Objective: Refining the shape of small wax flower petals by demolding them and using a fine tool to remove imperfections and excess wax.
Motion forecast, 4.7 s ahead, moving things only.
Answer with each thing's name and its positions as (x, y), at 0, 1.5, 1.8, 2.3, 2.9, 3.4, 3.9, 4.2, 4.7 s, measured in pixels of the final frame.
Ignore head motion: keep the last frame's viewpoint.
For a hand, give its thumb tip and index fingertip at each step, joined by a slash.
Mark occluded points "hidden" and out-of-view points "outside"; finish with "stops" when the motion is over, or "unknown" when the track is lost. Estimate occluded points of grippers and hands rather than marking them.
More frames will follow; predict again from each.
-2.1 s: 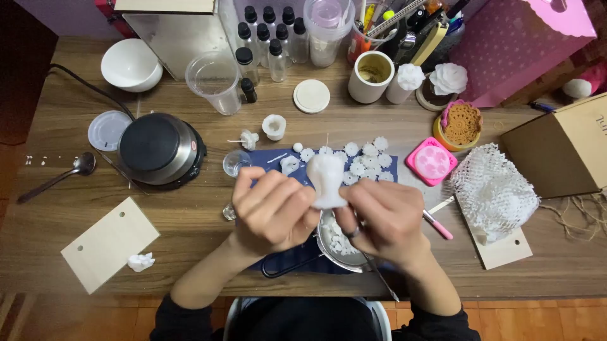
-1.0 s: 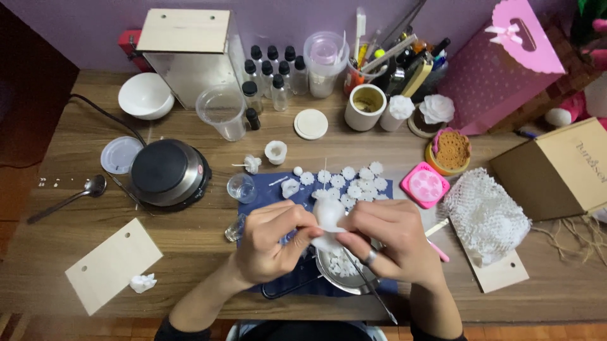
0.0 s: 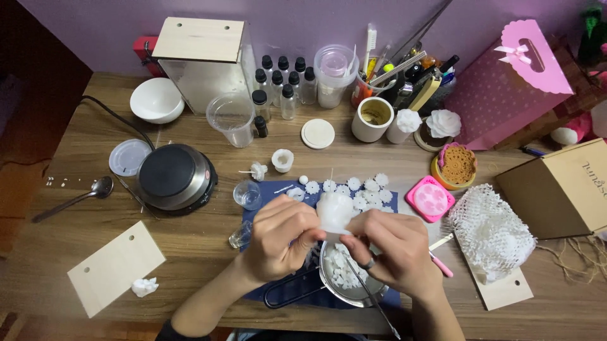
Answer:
translucent white silicone mold: (335, 212) (336, 248) (329, 241) (333, 210) (323, 213) (332, 168) (321, 162) stops
left hand: (324, 235)/(315, 234) (325, 231)/(350, 211) (316, 225)/(344, 210) (342, 223)/(348, 188) (319, 180)/(338, 198) (272, 159)/(280, 146) (261, 174)/(265, 163) (260, 182)/(263, 174) (271, 182)/(271, 173)
right hand: (345, 234)/(360, 238) (343, 239)/(337, 222) (334, 238)/(329, 218) (351, 218)/(341, 200) (319, 241)/(326, 187) (318, 180)/(326, 157) (313, 167)/(315, 149) (320, 172)/(323, 150) (319, 168)/(321, 152)

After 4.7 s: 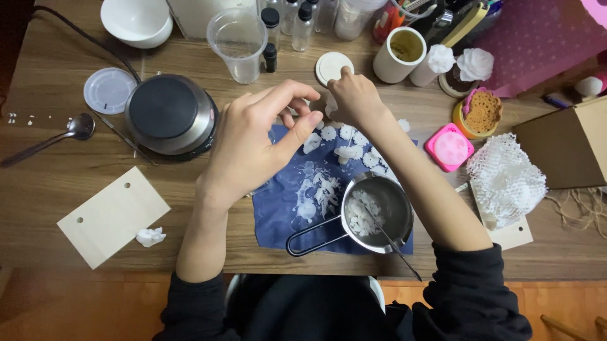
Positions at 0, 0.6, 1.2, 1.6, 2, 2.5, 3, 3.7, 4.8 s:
steel melting pot with black handle: (377, 213) (377, 213) (377, 213) (377, 213) (382, 219) (350, 207) (249, 216) (208, 202) (207, 199)
thin metal spatula spoon: (392, 243) (392, 243) (392, 243) (392, 243) (392, 243) (375, 213) (385, 196) (389, 184) (260, 171)
left hand: (318, 116)/(315, 105) (335, 132)/(331, 116) (350, 179)/(331, 170) (337, 242)/(318, 233) (335, 244)/(328, 257) (310, 254)/(315, 259) (213, 287)/(221, 283) (182, 269)/(199, 263) outside/(174, 332)
right hand: (332, 111)/(336, 92) (334, 115)/(340, 106) (332, 118)/(349, 93) (363, 135)/(368, 107) (393, 234)/(402, 232) (381, 219)/(382, 214) (377, 210)/(367, 191) (356, 190)/(355, 187) (212, 198)/(217, 196)

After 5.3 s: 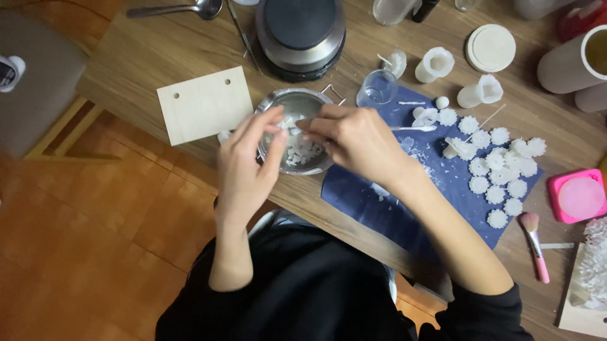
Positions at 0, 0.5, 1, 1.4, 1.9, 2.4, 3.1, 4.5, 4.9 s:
thin metal spatula spoon: (365, 129) (359, 131) (363, 141) (355, 140) (352, 135) (350, 141) hidden (335, 143) (334, 148)
left hand: (280, 130)/(283, 113) (302, 133)/(310, 132) (297, 137)/(304, 134) (297, 135)/(303, 130) (296, 128)/(300, 118) (291, 121)/(301, 122) (288, 118)/(292, 119) (289, 116)/(299, 104) (310, 125)/(302, 115)
right hand: (310, 139)/(313, 139) (317, 138)/(321, 140) (317, 137)/(323, 150) (323, 130)/(332, 150) (321, 125)/(329, 140) (321, 128)/(327, 142) (321, 129)/(324, 138) (322, 132)/(317, 139) (319, 133)/(320, 150)

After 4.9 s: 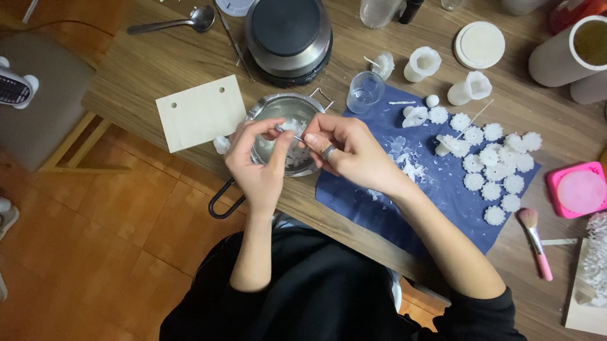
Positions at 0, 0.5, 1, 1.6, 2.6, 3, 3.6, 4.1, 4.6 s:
thin metal spatula spoon: (318, 149) (319, 148) (322, 145) (323, 151) (364, 150) (361, 146) (340, 141) (352, 150) (357, 151)
left hand: (294, 127)/(286, 119) (268, 119)/(279, 129) (281, 132)/(281, 135) (302, 135)/(300, 140) (283, 129)/(290, 138) (299, 133)/(305, 137) (259, 153)/(270, 139) (237, 175)/(255, 169) (237, 186)/(223, 185)
right hand: (304, 135)/(306, 152) (309, 136)/(312, 157) (312, 130)/(314, 154) (313, 136)/(318, 157) (322, 145)/(329, 151) (326, 140)/(330, 144) (319, 148)/(325, 150) (317, 152)/(319, 152) (316, 159)/(320, 154)

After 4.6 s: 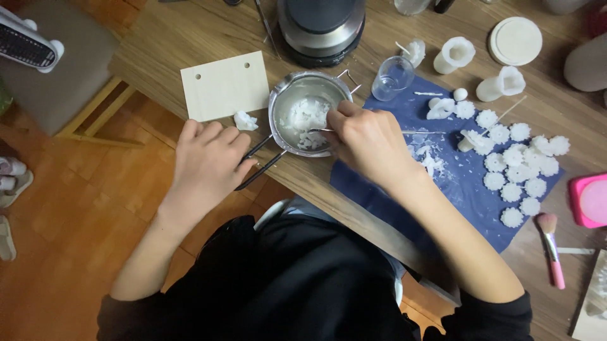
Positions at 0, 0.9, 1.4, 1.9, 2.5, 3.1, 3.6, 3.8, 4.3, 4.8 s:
thin metal spatula spoon: (376, 132) (378, 133) (379, 126) (371, 129) (369, 131) (321, 182) (313, 188) (347, 182) (399, 136) (407, 135)
left hand: (250, 158)/(237, 154) (241, 149)/(236, 148) (241, 144)/(237, 150) (280, 125)/(283, 127) (234, 161)/(229, 159) (253, 164)/(259, 164) (241, 156)/(242, 162) (231, 137)/(238, 144) (297, 114)/(304, 115) (299, 109)/(317, 111)
right hand: (333, 137)/(338, 132) (339, 135)/(343, 131) (336, 130)/(341, 126) (333, 130)/(333, 128) (333, 129)/(326, 124) (289, 181)/(280, 168) (276, 191)/(278, 194) (296, 178)/(297, 180) (363, 124)/(362, 116) (382, 127)/(383, 125)

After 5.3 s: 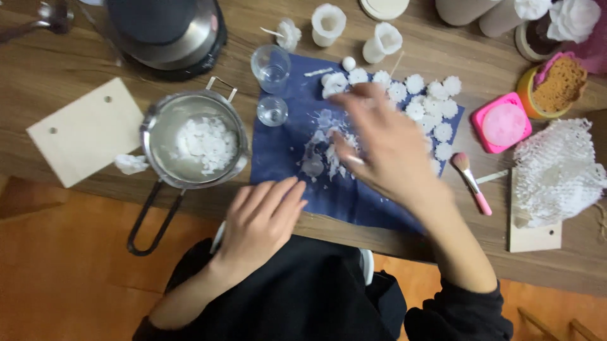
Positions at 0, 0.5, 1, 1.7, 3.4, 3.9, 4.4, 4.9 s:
thin metal spatula spoon: (403, 137) (524, 152) (448, 206) (383, 185) (391, 160) (391, 132) (391, 129) (409, 148)
white wax flower with long wick: (377, 107) (377, 107) (377, 107) hidden hidden (358, 27) (358, 30) (362, 32)
left hand: (299, 196)/(299, 185) (346, 170)/(344, 133) (336, 174)/(342, 154) (379, 119)/(385, 70) unknown
right hand: (339, 135)/(335, 104) (551, 143)/(503, 159) (419, 181)/(421, 192) (392, 199)/(394, 203) (399, 160)/(408, 177) (399, 134)/(408, 152) (400, 129)/(407, 146) (410, 137)/(420, 155)

